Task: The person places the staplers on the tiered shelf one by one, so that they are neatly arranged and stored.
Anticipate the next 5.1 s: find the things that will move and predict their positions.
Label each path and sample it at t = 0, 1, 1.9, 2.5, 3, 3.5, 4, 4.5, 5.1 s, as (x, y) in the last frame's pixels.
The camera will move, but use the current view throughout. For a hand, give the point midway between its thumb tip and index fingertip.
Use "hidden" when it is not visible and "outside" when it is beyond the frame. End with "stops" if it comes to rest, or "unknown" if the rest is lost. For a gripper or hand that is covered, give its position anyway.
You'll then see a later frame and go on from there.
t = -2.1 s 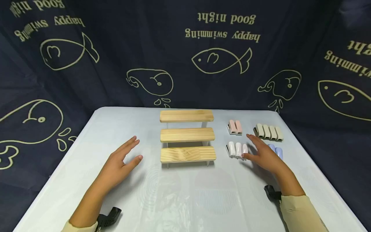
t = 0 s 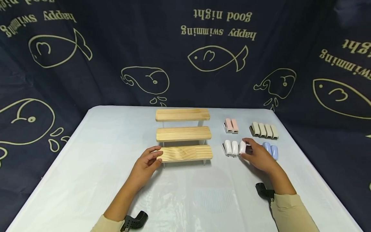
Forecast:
white mini stapler: (242, 148) (240, 143) (222, 134) (207, 124) (194, 118) (177, 115) (166, 113) (162, 110) (163, 110)
right hand: (244, 148) (240, 143) (222, 135) (207, 123) (193, 118) (176, 115) (164, 112) (161, 108) (162, 109)

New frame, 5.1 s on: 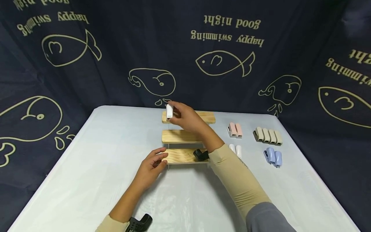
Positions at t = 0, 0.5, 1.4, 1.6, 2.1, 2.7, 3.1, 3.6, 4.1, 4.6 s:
right hand: (169, 111) (170, 111) (201, 123) (217, 132) (240, 144) (238, 152) (238, 153) (239, 153) (239, 153) (240, 150)

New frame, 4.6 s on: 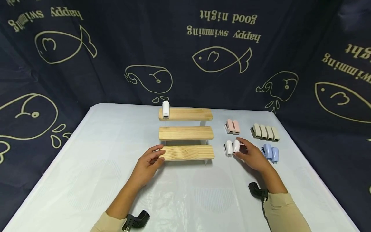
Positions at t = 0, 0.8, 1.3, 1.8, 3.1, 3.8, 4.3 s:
white mini stapler: (237, 146) (236, 141) (232, 141) (228, 139) (200, 120) (185, 114) (178, 111)
right hand: (237, 146) (237, 141) (233, 141) (228, 139) (200, 119) (184, 113) (177, 110)

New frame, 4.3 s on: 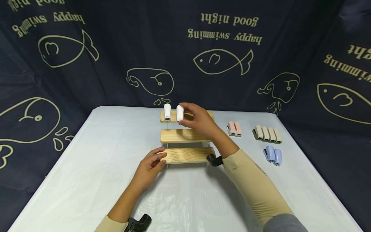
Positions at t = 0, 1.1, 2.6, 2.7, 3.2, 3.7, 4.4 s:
right hand: (179, 113) (178, 111) (232, 141) (232, 142) (231, 148) stops

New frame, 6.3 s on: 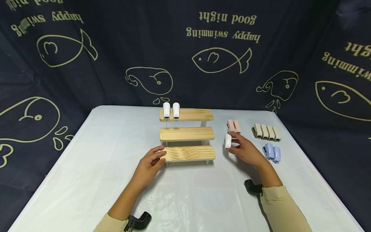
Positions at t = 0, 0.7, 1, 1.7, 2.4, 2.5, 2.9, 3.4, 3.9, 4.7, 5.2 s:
white mini stapler: (228, 141) (226, 136) (222, 133) (207, 127) (195, 121) (193, 120) (189, 115) (186, 112) stops
right hand: (229, 141) (226, 137) (222, 134) (208, 127) (195, 121) (193, 120) (188, 115) (185, 111) (186, 110) (240, 120) (272, 135)

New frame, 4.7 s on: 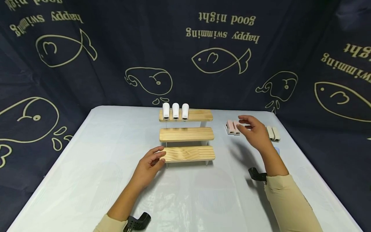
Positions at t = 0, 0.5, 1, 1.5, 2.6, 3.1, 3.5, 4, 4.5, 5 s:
blue mini stapler: (278, 151) (278, 151) (278, 151) (276, 154) (276, 155) (277, 155) (279, 155) (279, 150) (268, 148) (249, 145)
right hand: (239, 121) (271, 136) (272, 148) (274, 152) (276, 155) (276, 155) (279, 154) (279, 149) (267, 147) (248, 144)

